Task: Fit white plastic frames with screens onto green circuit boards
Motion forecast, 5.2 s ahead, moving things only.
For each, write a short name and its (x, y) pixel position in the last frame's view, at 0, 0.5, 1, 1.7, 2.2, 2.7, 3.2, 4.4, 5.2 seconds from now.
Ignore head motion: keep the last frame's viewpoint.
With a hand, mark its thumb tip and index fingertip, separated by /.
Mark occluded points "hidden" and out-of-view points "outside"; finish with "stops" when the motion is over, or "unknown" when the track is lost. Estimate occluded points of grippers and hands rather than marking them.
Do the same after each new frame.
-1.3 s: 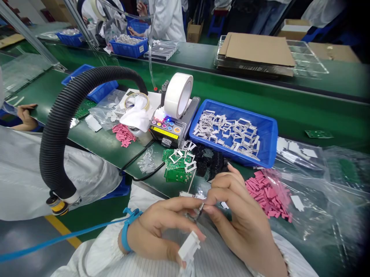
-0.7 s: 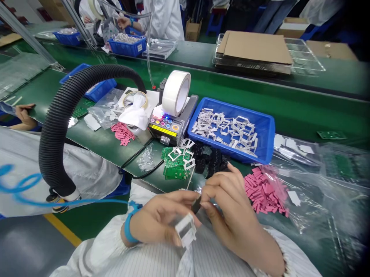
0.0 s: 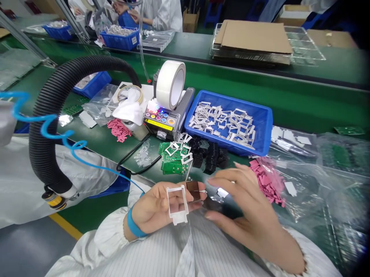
white plastic frame: (177, 204) (170, 201) (169, 180) (172, 174) (181, 183) (190, 185) (189, 192) (180, 205) (167, 181)
dark glass screen: (194, 191) (194, 183) (179, 185) (172, 174) (181, 182) (189, 184) (188, 191) (179, 203) (166, 180)
white backing sheet: hidden hidden (238, 180) (238, 180) (239, 180) (242, 169) (197, 171) (193, 186) (179, 169)
left hand: (171, 200)/(190, 198) (165, 202)/(186, 190) (176, 187)/(169, 171) (177, 180)/(166, 172) (176, 177)/(191, 174) (185, 185)/(195, 178) (184, 196)/(194, 183) (170, 205)/(191, 200) (161, 177)/(176, 177)
right hand: (205, 204)/(206, 184) (199, 185)/(196, 178) (175, 195)/(185, 180) (165, 182)/(176, 168) (236, 181)/(235, 174) (232, 167)/(229, 164) (191, 165)/(198, 172) (194, 182)/(184, 171) (204, 205)/(206, 212)

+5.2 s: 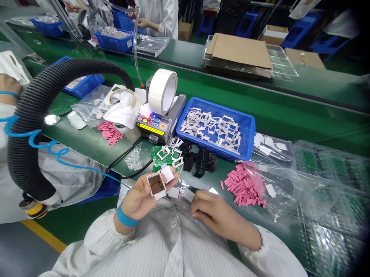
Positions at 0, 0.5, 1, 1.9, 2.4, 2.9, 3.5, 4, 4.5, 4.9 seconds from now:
white plastic frame: (157, 185) (170, 202) (172, 211) (180, 212) (191, 202) (180, 197) (172, 198) (170, 208) (165, 197) (143, 183)
dark glass screen: (156, 184) (169, 200) (172, 209) hidden hidden hidden hidden hidden hidden hidden
white backing sheet: (168, 174) (186, 192) (202, 195) (185, 214) (194, 204) (180, 198) (171, 201) (169, 210) (163, 199) hidden
pink rubber strip: hidden hidden hidden hidden hidden (182, 186) (170, 189) (171, 198) (174, 193) hidden
left hand: (150, 182)/(165, 181) (162, 199)/(180, 196) (163, 209)/(189, 213) (174, 200)/(196, 206) (184, 197)/(201, 189) (178, 194)/(188, 200) (169, 194)/(182, 203) (166, 202)/(177, 219) (163, 199)/(174, 179) (140, 189)/(145, 177)
right hand: (192, 208)/(194, 214) (200, 196)/(199, 197) (213, 207)/(189, 188) (223, 201)/(213, 194) (224, 180)/(223, 185) (192, 184)/(188, 188) (175, 183)/(173, 188) (169, 200)/(165, 198) (171, 211)/(167, 189) (143, 176)/(150, 175)

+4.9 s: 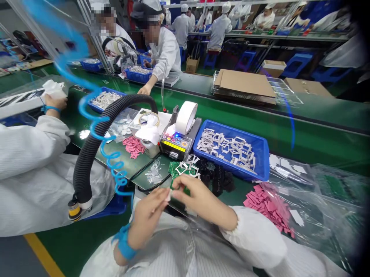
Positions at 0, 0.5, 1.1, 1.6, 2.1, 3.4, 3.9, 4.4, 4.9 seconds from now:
white plastic frame: (168, 195) (89, 215) (117, 206) (184, 192) (184, 191) (165, 191) (184, 199) (191, 215) hidden
dark glass screen: hidden hidden (116, 205) (184, 193) (184, 191) hidden hidden hidden hidden
green circuit board: hidden hidden hidden hidden hidden (184, 184) (196, 207) (211, 210) (206, 210)
left hand: (163, 202)/(168, 190) (83, 219)/(87, 204) (113, 208)/(116, 196) (179, 192)/(190, 189) (180, 190)/(186, 184) (165, 196)/(167, 184) (184, 203)/(190, 193) (189, 208)/(202, 205) (188, 210)/(201, 214)
right hand: (171, 188)/(176, 188) (175, 155)/(172, 157) (175, 182)/(180, 191) (189, 200)/(192, 209) (192, 186)/(192, 194) (189, 186)/(192, 190) (202, 215)/(192, 209) (202, 189)/(195, 189) (198, 191)/(193, 193)

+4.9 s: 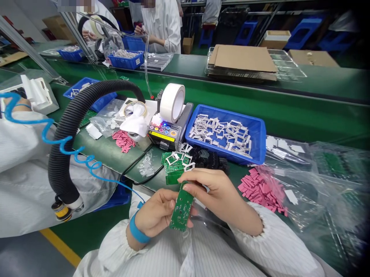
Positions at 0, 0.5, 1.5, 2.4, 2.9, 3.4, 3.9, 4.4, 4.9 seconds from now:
white plastic frame: hidden hidden (187, 199) (163, 202) (152, 191) (175, 212) hidden hidden hidden
white backing sheet: hidden hidden (187, 199) (163, 202) (152, 190) (175, 211) hidden hidden hidden
pink rubber strip: hidden hidden hidden (170, 205) (154, 198) (171, 219) hidden hidden hidden
green circuit board: (182, 208) (190, 196) (262, 119) (282, 121) stops
green circuit board: hidden hidden (178, 179) (174, 177) (176, 179) (169, 198) (174, 206) (172, 205) (180, 186)
left hand: (174, 203)/(190, 205) (181, 198)/(192, 192) (179, 202)/(182, 195) (167, 209)/(168, 194) (147, 188)/(154, 177) (176, 194)/(183, 192) (169, 191)/(178, 196) (164, 194)/(174, 195) (179, 192)/(185, 182)
right hand: (185, 182)/(179, 184) (186, 179)/(182, 172) (260, 112)/(265, 120) (182, 179)/(179, 179) (179, 177)/(180, 181) (185, 201)/(172, 189) (186, 190)/(180, 191) (185, 192)/(176, 196) (182, 196)/(186, 189)

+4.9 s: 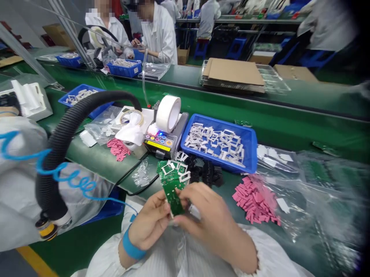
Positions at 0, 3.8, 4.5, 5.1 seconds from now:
green circuit board: (174, 198) (314, 144) stops
white plastic frame: hidden (215, 139) (220, 153) (170, 204)
right hand: (176, 209)/(180, 201) (211, 144)/(213, 141) (219, 157)/(217, 161) (191, 184)/(193, 177)

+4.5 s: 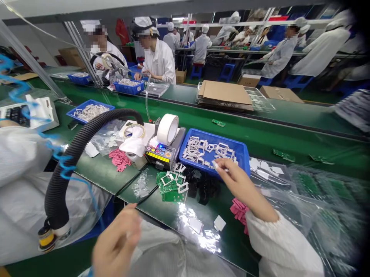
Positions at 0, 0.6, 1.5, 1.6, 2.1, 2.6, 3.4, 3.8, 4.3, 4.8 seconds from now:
white plastic frame: (216, 165) (170, 215) (74, 246) (80, 244) (120, 231) (195, 239) (192, 260) (177, 229) (149, 210) (164, 217)
dark glass screen: hidden hidden (79, 242) (84, 241) (123, 235) (214, 232) (202, 230) (187, 213) (161, 201) (175, 208)
right hand: (215, 169)/(213, 172) (190, 195)/(191, 188) (64, 252)/(69, 248) (49, 258)/(54, 254) (121, 244)/(119, 234) (214, 230)/(209, 224) (209, 225)/(208, 230) (195, 214)/(196, 223) (178, 211)/(176, 211) (174, 210)/(171, 204)

